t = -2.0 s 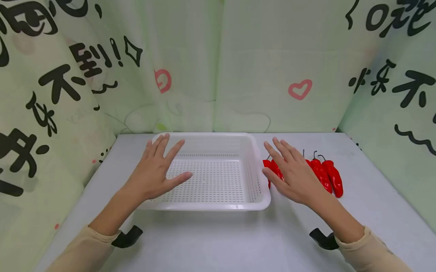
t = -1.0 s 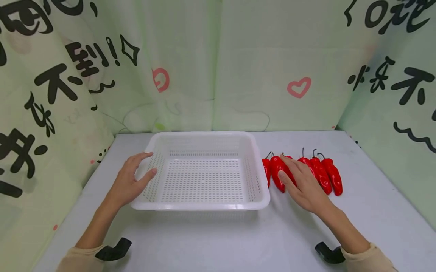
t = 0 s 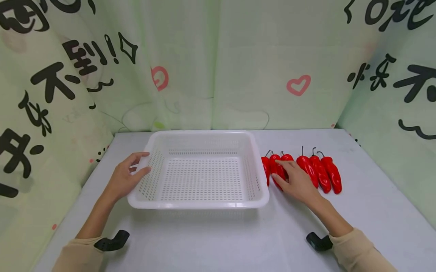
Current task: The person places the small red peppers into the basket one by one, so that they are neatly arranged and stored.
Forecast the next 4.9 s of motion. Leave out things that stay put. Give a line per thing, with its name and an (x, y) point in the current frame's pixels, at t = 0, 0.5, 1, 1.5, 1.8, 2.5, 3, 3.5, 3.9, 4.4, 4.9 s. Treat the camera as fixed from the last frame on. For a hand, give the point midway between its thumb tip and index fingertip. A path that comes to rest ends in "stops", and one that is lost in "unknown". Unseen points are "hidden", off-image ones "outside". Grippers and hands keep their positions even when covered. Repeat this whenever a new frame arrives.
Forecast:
white plastic basket: (200, 169) (200, 170) (200, 169) (195, 168) (191, 167) stops
small red pepper: (277, 171) (277, 171) (277, 169) (277, 162) (276, 157) (256, 146) (229, 142) (206, 144) (195, 147) (180, 149) (172, 156)
left hand: (156, 161) (155, 163) (154, 162) (149, 161) (145, 160) stops
right hand: (280, 170) (281, 171) (283, 168) (283, 162) (282, 158) (262, 149) (236, 144) (213, 144) (203, 146) (189, 147) (181, 154)

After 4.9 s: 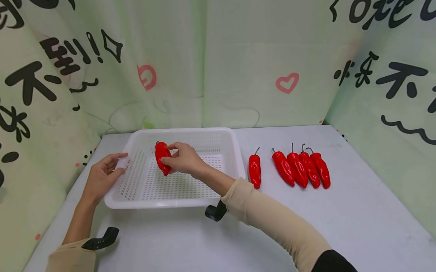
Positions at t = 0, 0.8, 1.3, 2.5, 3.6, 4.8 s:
small red pepper: (163, 157) (153, 183) stops
right hand: (172, 155) (170, 156) (183, 153) (230, 166) (263, 162) (258, 163)

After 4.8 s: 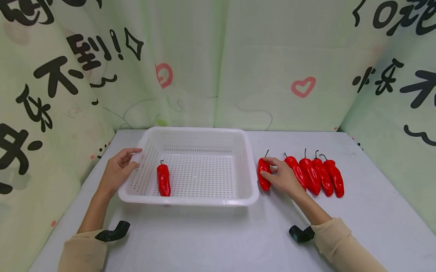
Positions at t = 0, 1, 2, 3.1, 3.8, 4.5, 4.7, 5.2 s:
small red pepper: (264, 174) (265, 173) (257, 150) (213, 153) (190, 158) (181, 170) (174, 179) (174, 179)
right hand: (268, 166) (270, 164) (264, 140) (218, 145) (196, 149) (192, 154) (192, 155) (199, 152)

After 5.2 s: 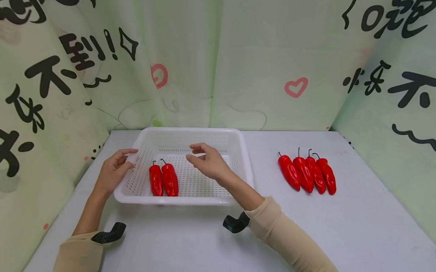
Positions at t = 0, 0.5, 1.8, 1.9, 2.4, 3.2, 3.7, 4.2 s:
right hand: (195, 152) (221, 149) (264, 150) (268, 151) (285, 152) (291, 161) (288, 164) (287, 163)

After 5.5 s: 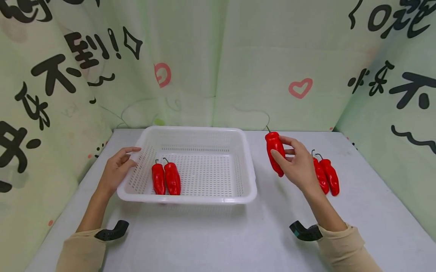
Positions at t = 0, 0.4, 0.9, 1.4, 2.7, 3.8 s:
small red pepper: (275, 153) (264, 149) (247, 145) (229, 149) (201, 161) (181, 172)
right hand: (281, 145) (269, 141) (252, 138) (235, 141) (206, 154) (211, 154)

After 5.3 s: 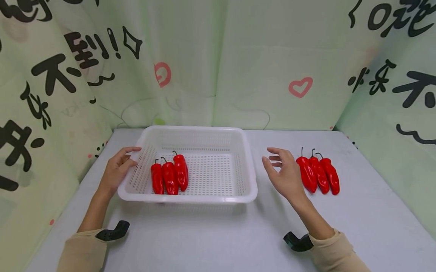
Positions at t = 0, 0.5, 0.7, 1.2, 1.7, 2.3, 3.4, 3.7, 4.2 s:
small red pepper: (307, 174) (307, 174) (307, 174) (307, 174) (302, 167) (298, 170) (287, 162) (282, 157) (271, 152)
right hand: (270, 155) (284, 157) (290, 158) (301, 162) (304, 164) (301, 169) (292, 160) (287, 156) (276, 151)

